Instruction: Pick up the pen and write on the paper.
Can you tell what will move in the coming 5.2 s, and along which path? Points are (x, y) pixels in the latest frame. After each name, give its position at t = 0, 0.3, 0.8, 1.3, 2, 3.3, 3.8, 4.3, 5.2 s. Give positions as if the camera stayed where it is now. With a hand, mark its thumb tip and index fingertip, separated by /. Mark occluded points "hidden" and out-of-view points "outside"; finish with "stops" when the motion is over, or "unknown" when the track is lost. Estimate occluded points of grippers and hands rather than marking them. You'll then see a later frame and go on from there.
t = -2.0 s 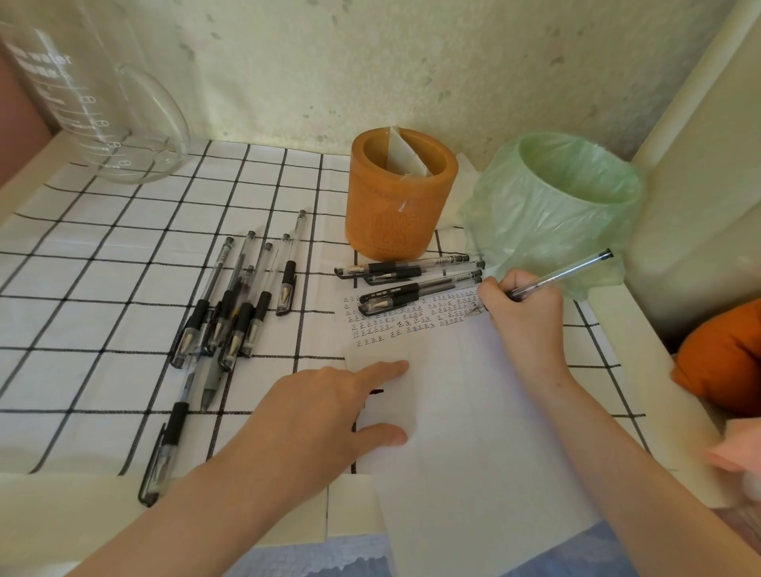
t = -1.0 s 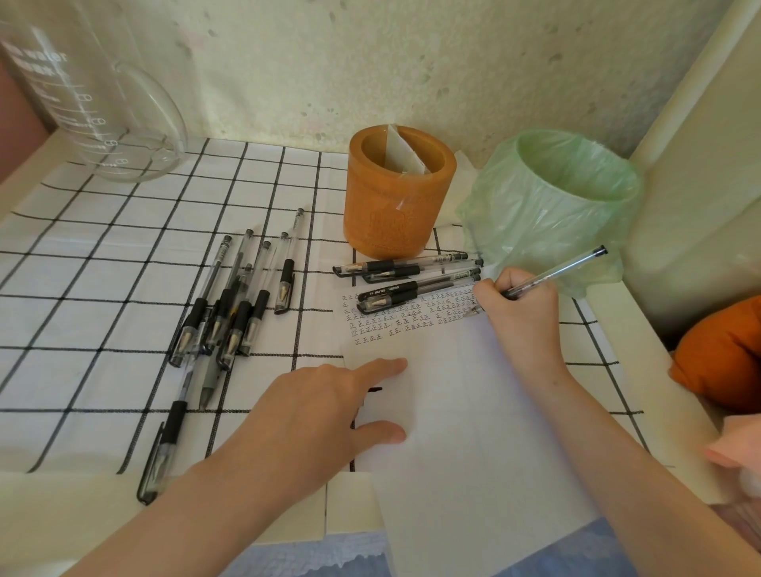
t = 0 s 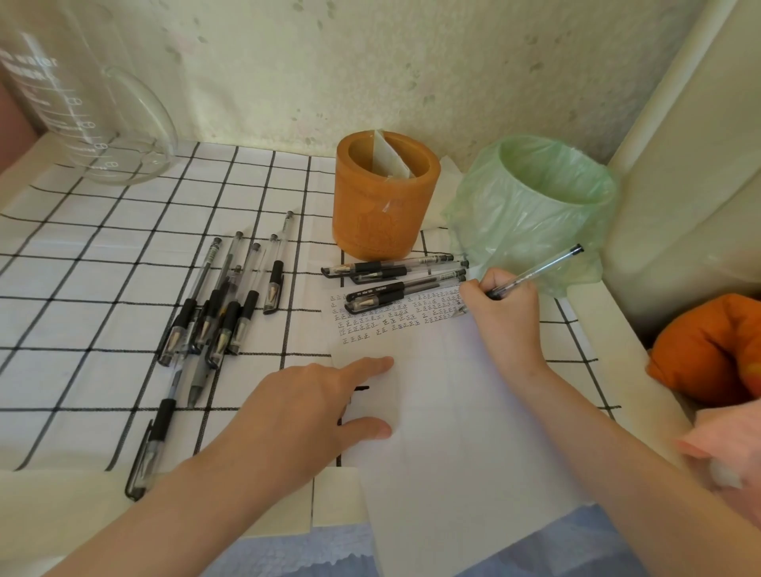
clear gel pen with black grip: (520, 280) (517, 281) (524, 281) (502, 288) (435, 316) (406, 281) stops
clear gel pen with black grip: (279, 262) (279, 262) (279, 262) (279, 262) (279, 262) (279, 262) (302, 264) (371, 273) (415, 288)
left hand: (402, 414)/(407, 340) (401, 412)/(406, 338) (400, 414)/(405, 339) (364, 346)/(382, 291) (377, 347)/(387, 345) (288, 319)/(290, 298) (273, 300)/(285, 285) (317, 319)/(323, 297) (394, 314)/(414, 321)
right hand: (468, 287)/(485, 304) (465, 288)/(486, 306) (471, 287)/(492, 302) (450, 271)/(453, 291) (393, 319)/(411, 330) (411, 262)/(385, 279) (405, 280)/(379, 292) (366, 288)/(353, 288) (390, 290)/(381, 309)

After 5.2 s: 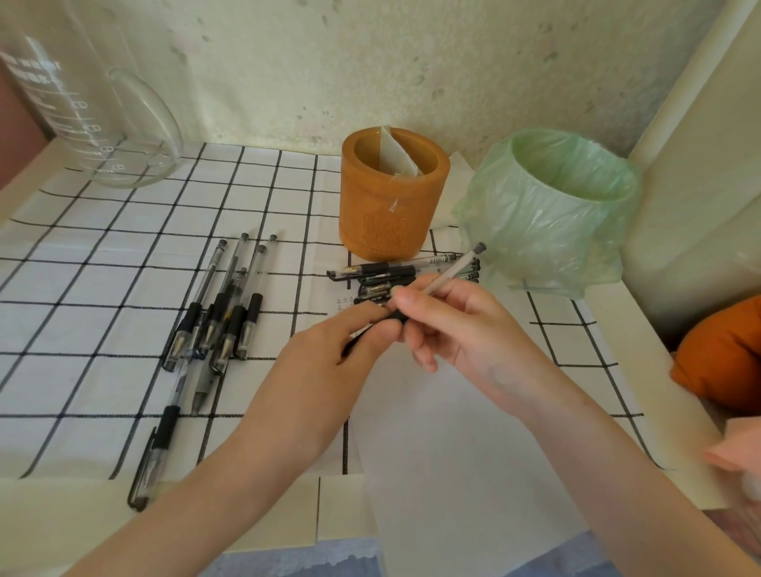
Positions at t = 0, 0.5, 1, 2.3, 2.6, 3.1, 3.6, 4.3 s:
clear gel pen with black grip: (422, 294) (526, 257) (542, 282) (541, 282) (539, 283) (540, 283) (558, 273) (455, 305)
left hand: (401, 319)/(422, 327) (415, 405)/(411, 333) (415, 422)/(412, 333) (416, 421)/(413, 334) (414, 421)/(412, 334) (415, 420)/(412, 332) (385, 348)/(390, 299) (389, 337)/(380, 261)
right hand: (397, 294)/(388, 313) (492, 249)/(468, 245) (483, 277)/(500, 308) (485, 287)/(503, 310) (483, 289)/(505, 309) (484, 290)/(505, 307) (488, 248)/(506, 285) (415, 288)/(438, 313)

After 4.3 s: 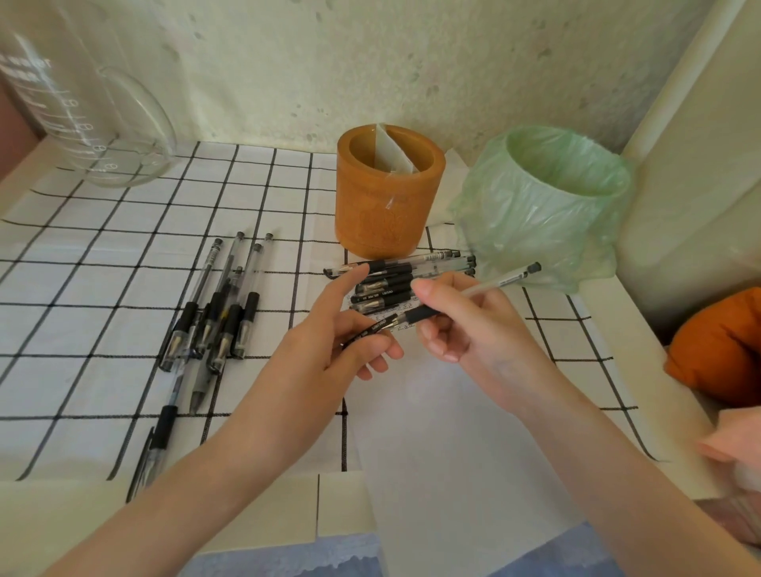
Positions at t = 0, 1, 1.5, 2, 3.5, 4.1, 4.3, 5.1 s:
clear gel pen with black grip: (452, 301) (417, 288) (415, 268) stops
clear gel pen with black grip: (253, 295) (253, 295) (253, 295) (276, 284) (490, 276) (546, 278) (544, 280) (540, 281)
left hand: (387, 335)/(376, 258) (380, 321)/(360, 349) (255, 353)/(243, 328) (255, 353)/(253, 333) (418, 375)/(399, 340) (409, 419)/(408, 337) stops
right hand: (412, 284)/(435, 309) (395, 286)/(384, 317) (436, 261)/(405, 288) (423, 276)/(397, 294) (464, 263)/(452, 246) (485, 270)/(505, 302) (491, 284)/(507, 303) (489, 284)/(509, 302)

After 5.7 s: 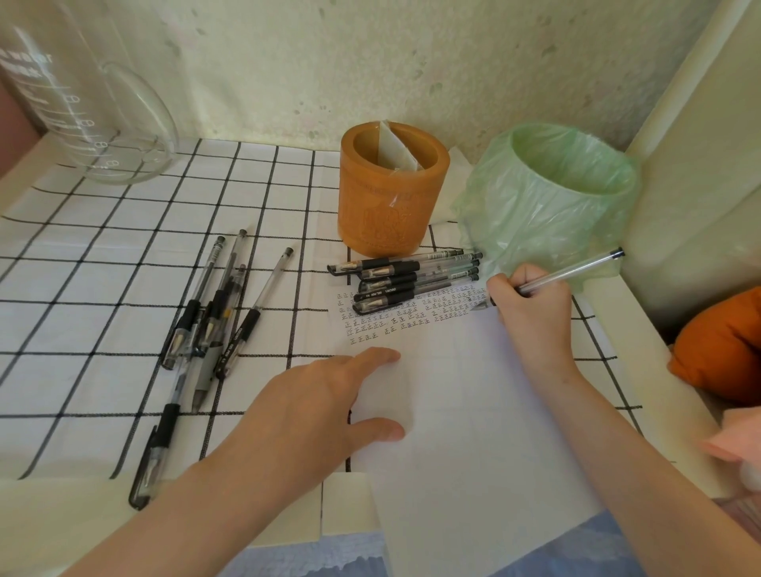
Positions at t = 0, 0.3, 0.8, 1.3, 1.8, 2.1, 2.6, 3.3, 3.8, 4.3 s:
clear gel pen with black grip: (548, 278) (545, 280) (545, 277) (521, 288) (455, 314) (435, 309) (442, 291) (623, 159) (554, 153) (554, 153)
clear gel pen with black grip: (254, 313) (254, 313) (254, 313) (254, 313) (254, 313) (254, 313) (254, 313) hidden hidden (267, 280)
left hand: (412, 418)/(409, 338) (414, 416)/(411, 336) (414, 417)/(408, 335) (379, 345)/(389, 276) (397, 356)/(414, 285) (405, 350)/(389, 372) (408, 338)/(406, 371) (415, 349)/(411, 345) (408, 327)/(414, 334) (311, 354)/(314, 330)
right hand: (494, 283)/(512, 301) (491, 286)/(509, 302) (493, 286)/(512, 301) (448, 277)/(467, 307) (390, 314)/(403, 345) (405, 306)/(377, 327) (409, 303)/(390, 325) (550, 173)/(534, 190) (549, 151)/(568, 172) (433, 283)/(428, 295)

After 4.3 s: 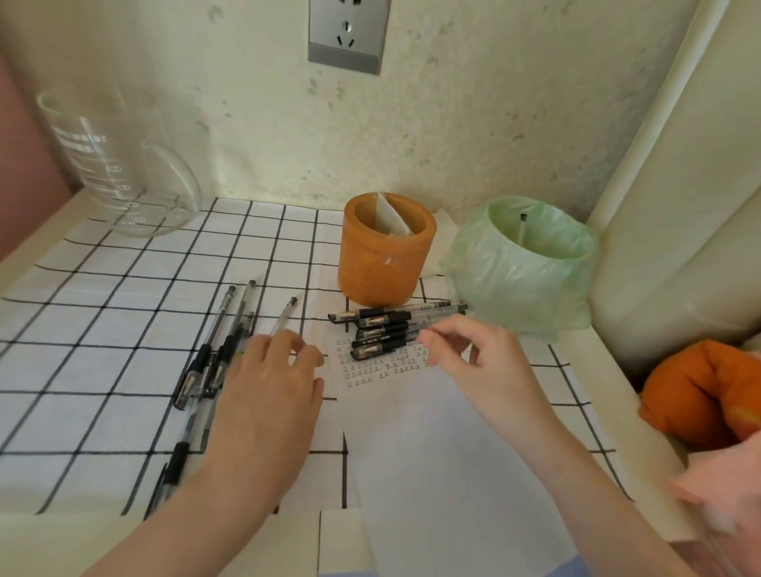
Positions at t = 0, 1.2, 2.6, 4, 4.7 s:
clear gel pen with black grip: (276, 328) (398, 335) (509, 326) (516, 324) (518, 324)
left hand: (311, 396)/(314, 373) (341, 350)/(363, 343) (422, 444)/(426, 371) stops
right hand: (422, 333)/(417, 344) (389, 334)/(368, 348) (465, 307)/(463, 330) (473, 327)/(490, 345) (474, 327)/(491, 347)

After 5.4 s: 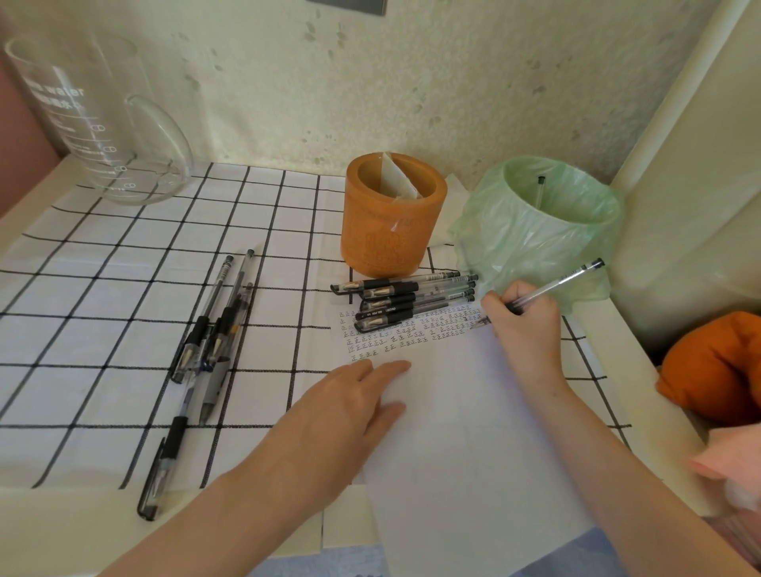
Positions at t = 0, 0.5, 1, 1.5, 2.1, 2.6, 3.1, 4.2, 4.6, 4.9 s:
clear gel pen with black grip: (536, 294) (501, 307) (452, 320) (449, 327) (456, 313) (458, 317) (450, 311) (542, 191) stops
left hand: (411, 391)/(422, 337) (416, 361)/(391, 263) (409, 355)/(397, 378) (419, 352)/(405, 372) (406, 343)/(399, 359) (417, 348)/(402, 364) (429, 344)/(411, 337) (365, 364)/(369, 353) (285, 383)/(289, 355) (234, 403)/(272, 341)
right hand: (488, 295)/(504, 315) (454, 290)/(455, 320) (412, 334)/(417, 340) (410, 339)/(413, 349) (414, 318)/(406, 353) (440, 308)/(427, 328) (446, 292)/(425, 314) (422, 313)/(420, 334) (404, 331)/(402, 346) (405, 339)/(406, 355)

